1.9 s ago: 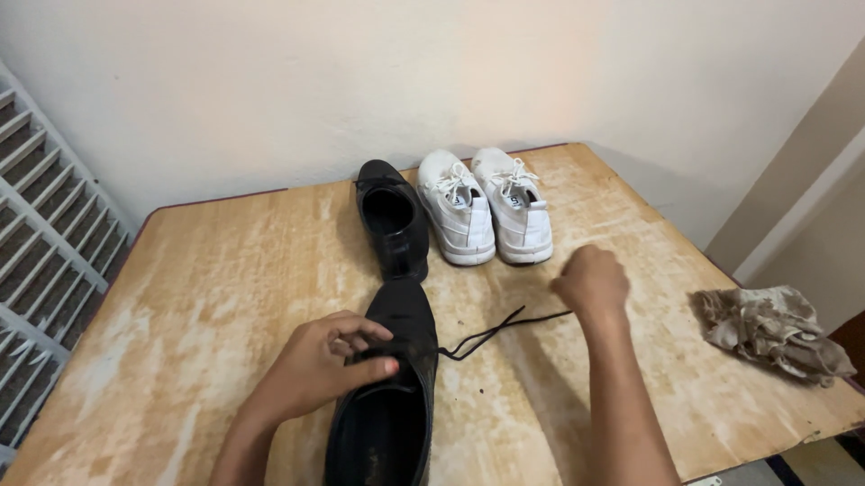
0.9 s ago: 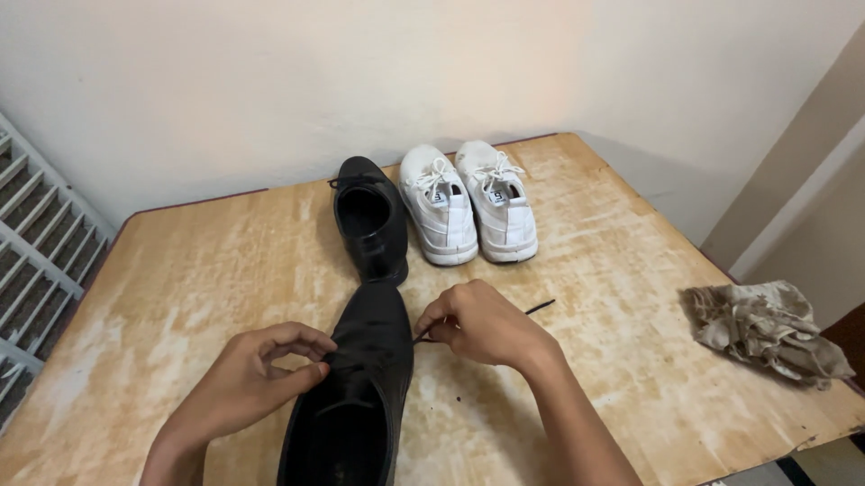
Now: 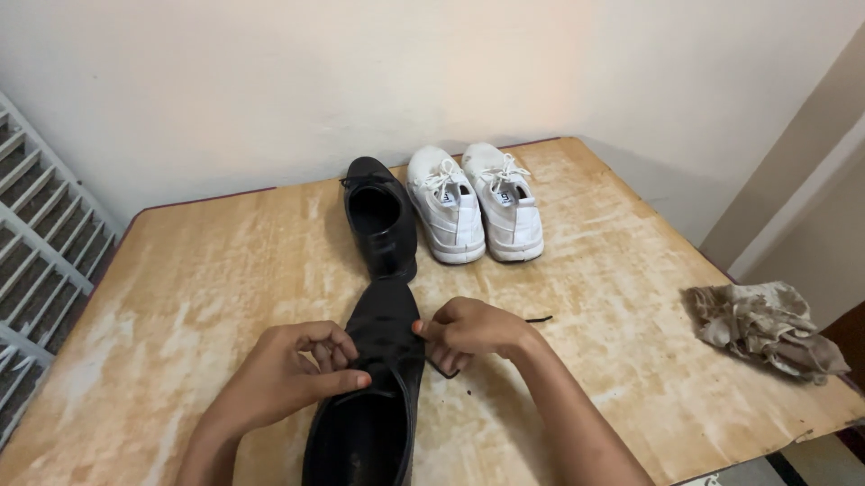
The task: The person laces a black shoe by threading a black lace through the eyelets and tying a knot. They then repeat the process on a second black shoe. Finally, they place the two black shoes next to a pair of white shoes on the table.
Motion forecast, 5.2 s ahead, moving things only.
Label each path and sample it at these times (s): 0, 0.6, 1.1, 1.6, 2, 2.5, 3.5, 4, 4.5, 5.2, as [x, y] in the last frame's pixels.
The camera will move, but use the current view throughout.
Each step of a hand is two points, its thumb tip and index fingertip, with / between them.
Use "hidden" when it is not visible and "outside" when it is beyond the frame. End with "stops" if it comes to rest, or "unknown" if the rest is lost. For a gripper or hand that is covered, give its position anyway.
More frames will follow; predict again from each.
black shoelace: [427, 358] [429, 357] [443, 327] [458, 335] [422, 357] [381, 360] [373, 362] [381, 366] [374, 372] [357, 360]
left hand: [365, 378]/[351, 369] [362, 378]/[358, 353] [352, 372]/[350, 352] [335, 364]/[343, 341] [330, 364]/[344, 337] [329, 363]/[345, 347] [336, 367]/[347, 348] [334, 358]/[338, 362] [336, 362]/[338, 363] [229, 321]/[230, 314]
right hand: [416, 325]/[431, 354] [412, 340]/[417, 316] [503, 230]/[510, 215] [599, 204]/[613, 180] [413, 272]/[401, 270] [349, 374]/[348, 364] [354, 368]/[361, 369] [360, 358]/[365, 365] [356, 364]/[361, 347] [448, 312]/[433, 296]

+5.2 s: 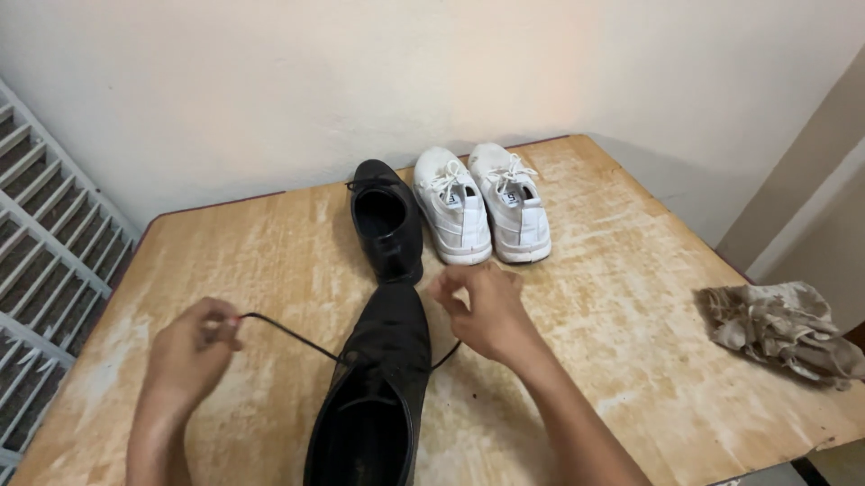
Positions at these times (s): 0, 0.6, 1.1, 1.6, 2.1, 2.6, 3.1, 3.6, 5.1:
black shoelace: [362, 359] [369, 363] [368, 365] [370, 367] [367, 367] [389, 359] [386, 364] [365, 363] [352, 368]
left hand: [236, 321]/[237, 315] [333, 373]/[335, 362] [286, 358]/[287, 364] [206, 405]/[215, 393] [282, 340]/[283, 329] [354, 384]/[359, 359] [334, 386]/[346, 358] [329, 376]/[342, 358] [327, 376]/[343, 360]
right hand: [451, 310]/[436, 295] [450, 376]/[450, 381] [452, 371]/[466, 370] [497, 361]/[495, 373] [460, 305]/[479, 310] [463, 252]/[465, 266] [485, 282]/[455, 221] [395, 306]/[384, 301] [355, 377]/[359, 371]

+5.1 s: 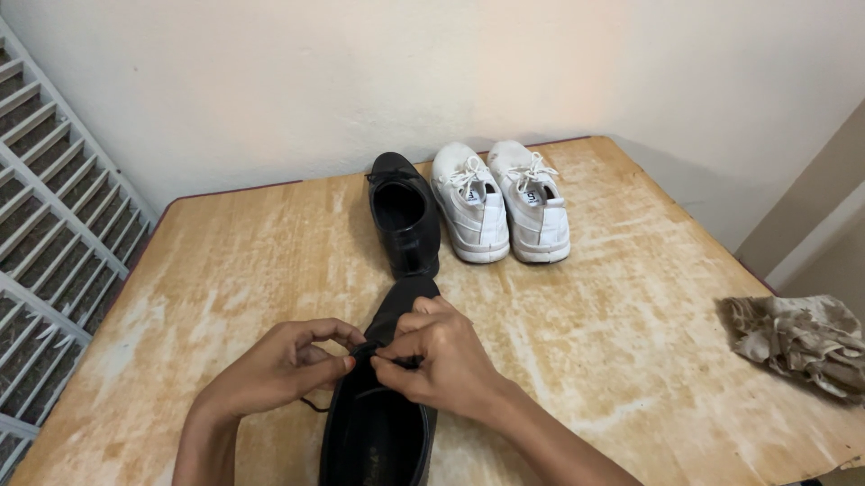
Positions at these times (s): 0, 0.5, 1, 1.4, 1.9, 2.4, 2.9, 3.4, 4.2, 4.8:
black shoelace: [376, 358] [375, 360] [358, 346] [353, 344] [359, 350] [356, 355] [340, 352] [345, 338] [384, 342] [391, 352]
left hand: [349, 364]/[364, 350] [352, 366]/[367, 349] [314, 320]/[322, 311] [220, 269]/[234, 270] [300, 298]/[304, 290] [327, 401]/[344, 382] [262, 352]/[276, 324] [232, 323]/[217, 242] [368, 340]/[382, 319] [394, 369]/[398, 356]
right hand: [378, 366]/[383, 361] [376, 376]/[377, 367] [386, 322]/[396, 330] [395, 323]/[422, 345] [402, 340]/[409, 342] [402, 317]/[421, 330] [408, 304]/[409, 305] [402, 309]/[396, 297] [439, 359]/[396, 357] [441, 354]/[407, 353]

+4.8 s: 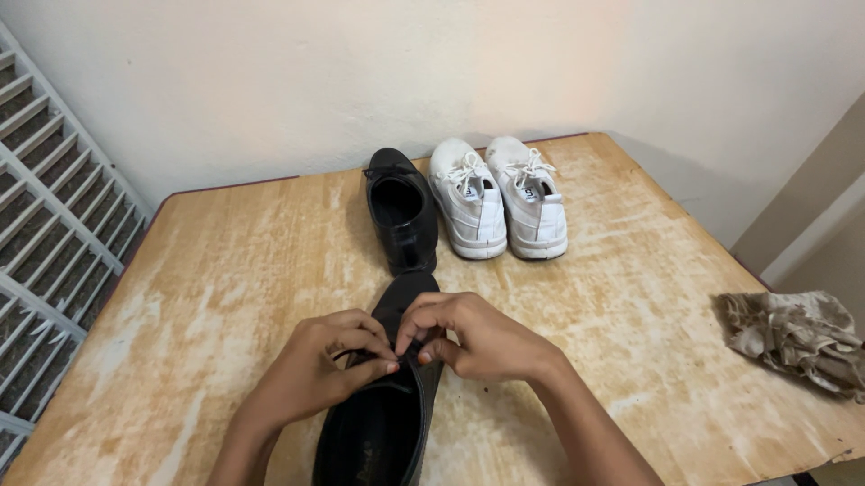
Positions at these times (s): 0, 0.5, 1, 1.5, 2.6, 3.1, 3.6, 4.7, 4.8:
black leather shoe: [385, 383] [386, 383] [387, 379] [402, 389] stops
black shoelace: [388, 351] [393, 350] [397, 349] [397, 346] [411, 367] [383, 353] [387, 345] [392, 353] [392, 352]
left hand: [391, 369]/[395, 355] [399, 371]/[394, 365] [395, 371]/[394, 364] [337, 366]/[358, 346] [325, 382]/[329, 387] [322, 308]/[346, 322] [351, 406]/[388, 379] [371, 316]/[380, 322] [368, 312]/[381, 319]
right hand: [439, 353]/[405, 353] [437, 349]/[407, 349] [426, 359]/[410, 350] [476, 253]/[472, 257] [503, 257]/[506, 270] [403, 341]/[389, 336] [399, 324]/[389, 314] [400, 343]/[388, 334] [401, 343]/[390, 326]

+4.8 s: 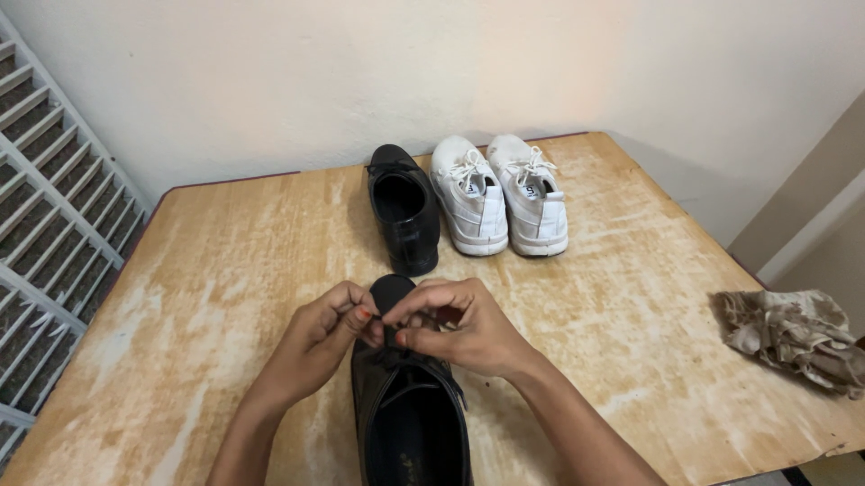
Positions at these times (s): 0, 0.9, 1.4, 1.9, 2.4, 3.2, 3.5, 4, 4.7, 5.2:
black shoelace: [392, 347] [396, 318] [396, 352] [406, 352] [404, 354] [399, 343] [402, 335] [396, 327] stops
left hand: [367, 308]/[380, 315] [309, 319]/[331, 307] [233, 396]/[231, 400] [301, 357]/[306, 341] [376, 362]/[378, 352] [353, 356]/[360, 360] [351, 331]/[362, 340] [364, 322]/[386, 318] [387, 324]/[391, 314] [391, 330]/[395, 316]
right hand: [401, 339]/[390, 322] [441, 263]/[437, 255] [506, 303]/[491, 296] [460, 312]/[460, 305] [442, 342]/[435, 339] [470, 328]/[466, 334] [438, 290]/[442, 306] [419, 308]/[411, 315] [408, 352]/[406, 326] [398, 338]/[404, 313]

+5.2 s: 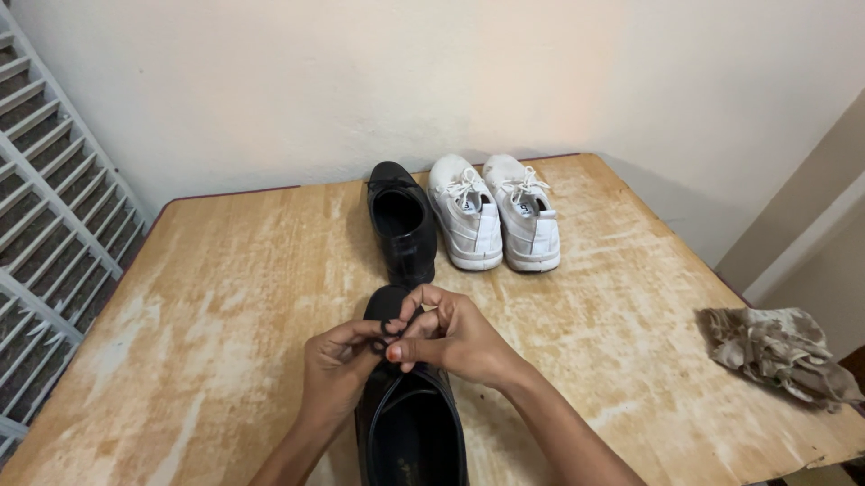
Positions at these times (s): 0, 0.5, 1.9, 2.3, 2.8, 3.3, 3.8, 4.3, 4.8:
black shoelace: [389, 344] [389, 348] [405, 351] [410, 351] [406, 360] [406, 367] [403, 359] [408, 358] [410, 364]
left hand: [386, 343]/[391, 330] [378, 345]/[377, 306] [392, 352]/[395, 337] [397, 369]/[406, 358] [358, 377]/[368, 375] [364, 383]/[367, 371] [398, 383]/[391, 363] [403, 375]/[397, 366] [399, 383]/[413, 367]
right hand: [394, 351]/[400, 326] [396, 336]/[397, 323] [414, 332]/[403, 315] [420, 340]/[406, 314] [450, 335]/[437, 308] [466, 368]/[448, 347] [436, 322]/[432, 317] [423, 359]/[410, 348] [427, 362]/[416, 355]

